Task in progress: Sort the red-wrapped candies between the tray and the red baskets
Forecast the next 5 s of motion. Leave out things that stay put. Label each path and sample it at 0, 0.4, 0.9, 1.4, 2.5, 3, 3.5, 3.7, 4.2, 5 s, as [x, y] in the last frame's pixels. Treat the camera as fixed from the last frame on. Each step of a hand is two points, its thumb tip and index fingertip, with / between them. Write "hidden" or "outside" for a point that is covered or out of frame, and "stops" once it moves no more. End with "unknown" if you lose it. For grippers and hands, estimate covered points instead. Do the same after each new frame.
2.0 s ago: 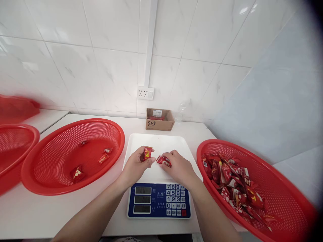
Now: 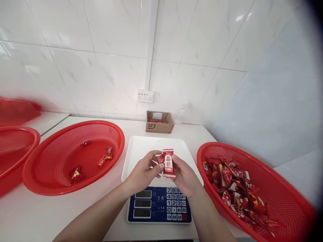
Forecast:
red candy with white label: [169, 163] [158, 160] [156, 163] [91, 147] hidden hidden hidden hidden hidden hidden
small bright red candy with yellow lettering: hidden [171, 167] [178, 164] [185, 163] [162, 164] stops
left hand: [165, 163]/[165, 154] [158, 156]/[164, 158] [153, 154]/[156, 155] [104, 144]/[96, 141] [128, 163]/[127, 157] unknown
right hand: [171, 154]/[162, 156] [158, 162]/[158, 156] [170, 160]/[168, 150] [179, 162]/[180, 149] [174, 168]/[174, 148] [234, 208]/[219, 186] [228, 197]/[218, 187] [231, 183]/[230, 184] [212, 163]/[212, 161] [178, 151]/[177, 148]

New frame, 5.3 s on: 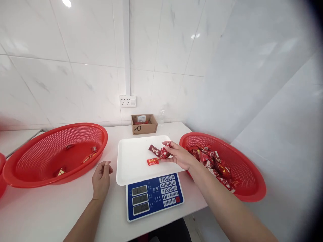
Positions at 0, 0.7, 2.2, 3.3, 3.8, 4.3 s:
dark maroon candy: [155, 151] [154, 149] [148, 146] stops
red candy with white dots: [164, 153] [163, 153] [140, 151] [136, 148] stops
red and white candy with large characters: hidden hidden hidden hidden [200, 155] [194, 145]
left hand: [109, 162]/[112, 162] [104, 160]/[107, 163] [163, 163]/[163, 150] [122, 155]/[123, 156] [120, 159]/[120, 159] unknown
right hand: [164, 145]/[162, 143] [162, 146]/[160, 145] [182, 158]/[178, 156] [192, 173]/[183, 164] [201, 159]/[198, 159] [201, 145]/[198, 144]

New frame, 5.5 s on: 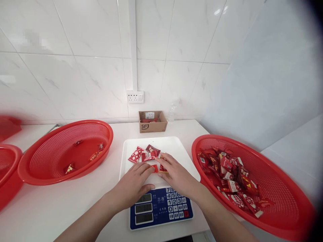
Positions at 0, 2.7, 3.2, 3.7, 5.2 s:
red and white candy with large characters: [149, 156] [155, 161] stops
left hand: [154, 185]/[157, 171] [116, 173]/[120, 167] [119, 171]/[122, 165] [154, 174]/[152, 158] [154, 164]/[152, 146]

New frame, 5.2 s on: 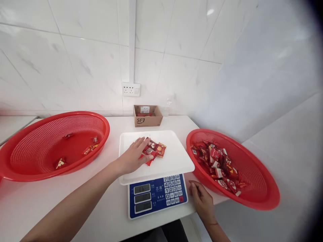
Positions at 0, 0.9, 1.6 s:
left hand: [154, 155]/[150, 139] [166, 164]/[166, 144] [160, 158]/[161, 143]

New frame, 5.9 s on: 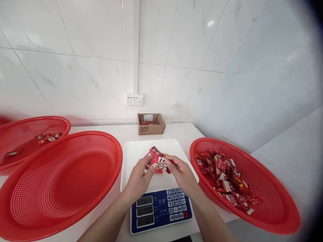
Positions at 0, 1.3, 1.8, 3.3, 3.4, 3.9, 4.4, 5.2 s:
red and white candy with large characters: [161, 163] [160, 170] stops
left hand: [156, 163]/[157, 159] [160, 164]/[155, 178] [157, 159]/[155, 175] [156, 159]/[154, 175] [155, 159]/[152, 174] [158, 160]/[156, 175] [155, 158]/[153, 175] [158, 162]/[160, 167]
right hand: [165, 160]/[161, 159] [169, 162]/[164, 178] [171, 159]/[165, 175] [165, 161]/[164, 177] [165, 161]/[164, 176] stops

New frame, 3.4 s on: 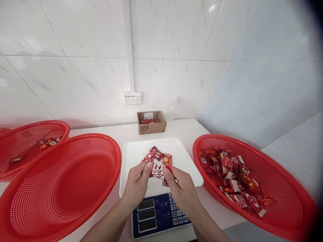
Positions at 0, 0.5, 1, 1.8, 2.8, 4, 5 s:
red and white candy with large characters: [158, 171] [161, 172] [160, 172] [160, 171] [163, 176] [163, 180] [162, 185]
left hand: [152, 162]/[151, 179] [156, 164]/[155, 180] [153, 162]/[151, 179] [156, 166]/[159, 170] [159, 172]/[157, 180] [158, 171]/[158, 189] [162, 179]/[168, 184]
right hand: [164, 164]/[163, 180] [164, 165]/[164, 181] [167, 164]/[164, 179] [165, 167]/[165, 178] [163, 168]/[159, 174] [163, 181]/[157, 184] [163, 180]/[163, 195]

